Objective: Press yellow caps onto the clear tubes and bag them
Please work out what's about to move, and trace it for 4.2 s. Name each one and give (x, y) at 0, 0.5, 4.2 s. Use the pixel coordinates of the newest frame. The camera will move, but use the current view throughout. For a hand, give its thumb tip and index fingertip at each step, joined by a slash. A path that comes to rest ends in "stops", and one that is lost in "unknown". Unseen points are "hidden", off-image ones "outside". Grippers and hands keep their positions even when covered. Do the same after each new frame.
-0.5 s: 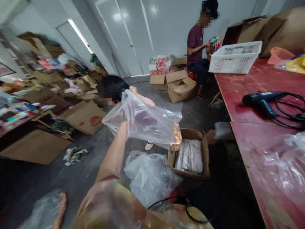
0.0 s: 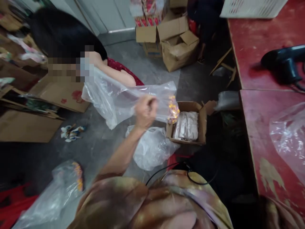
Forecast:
clear plastic bag with a few capped tubes: (129, 102) (133, 109) (128, 133)
left hand: (148, 104)/(146, 104) (164, 108)/(165, 109) (143, 138)/(143, 139)

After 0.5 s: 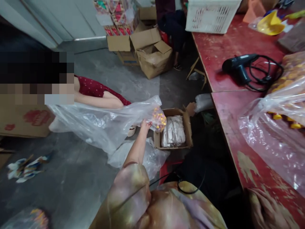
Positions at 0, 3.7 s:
clear plastic bag with a few capped tubes: (112, 122) (109, 153)
left hand: (147, 115)/(149, 116) (128, 153)/(128, 153)

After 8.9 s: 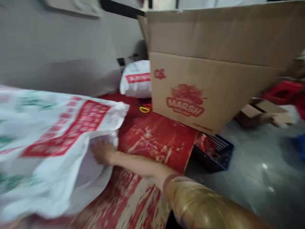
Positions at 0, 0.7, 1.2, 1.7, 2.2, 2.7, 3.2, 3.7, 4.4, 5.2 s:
yellow-capped tube: hidden hidden outside outside outside outside (80, 223) stops

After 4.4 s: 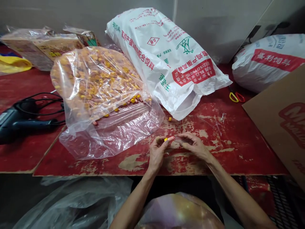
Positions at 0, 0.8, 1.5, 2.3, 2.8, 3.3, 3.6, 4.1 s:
yellow-capped tube: (169, 139) (175, 144) (170, 135) (167, 133) stops
yellow-capped tube: hidden hidden hidden (139, 141) (150, 149) (151, 146) (169, 143) (170, 148)
clear tube sleeve: hidden hidden hidden hidden hidden (194, 103) (182, 139) (175, 148)
left hand: (169, 141)/(166, 139) (172, 147)/(173, 140) (116, 111)/(115, 111) (142, 140)/(138, 139) (149, 148)/(149, 147) (151, 147)/(148, 144) (167, 146)/(163, 143) (165, 152)/(166, 146)
right hand: (181, 144)/(178, 138) (175, 147)/(173, 145) (172, 139)/(168, 138) unknown

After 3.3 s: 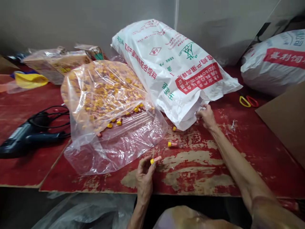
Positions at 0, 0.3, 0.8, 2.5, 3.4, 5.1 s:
yellow-capped tube: (155, 160) (175, 157) (176, 162) (177, 138) stops
yellow-capped tube: hidden hidden hidden (160, 154) (180, 161) (189, 135)
clear tube sleeve: (200, 111) (188, 153) (182, 164) hidden hidden hidden
left hand: (155, 162)/(151, 157) (172, 161)/(168, 157) (170, 168)/(171, 161) (160, 158)/(156, 154) (176, 168)/(180, 161) (151, 157)/(149, 153)
right hand: (198, 117)/(202, 110) (193, 152)/(197, 146) (178, 169)/(175, 163) unknown

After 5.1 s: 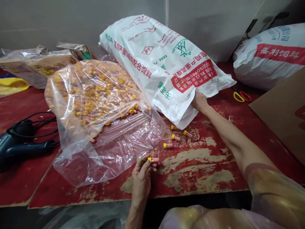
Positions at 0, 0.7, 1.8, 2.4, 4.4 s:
yellow-capped tube: (153, 160) (173, 164) (169, 168) (181, 168) (186, 142)
left hand: (151, 161)/(148, 156) (171, 172)/(169, 167) (165, 178)/(162, 173) (178, 177)/(182, 169) (160, 163)/(155, 157)

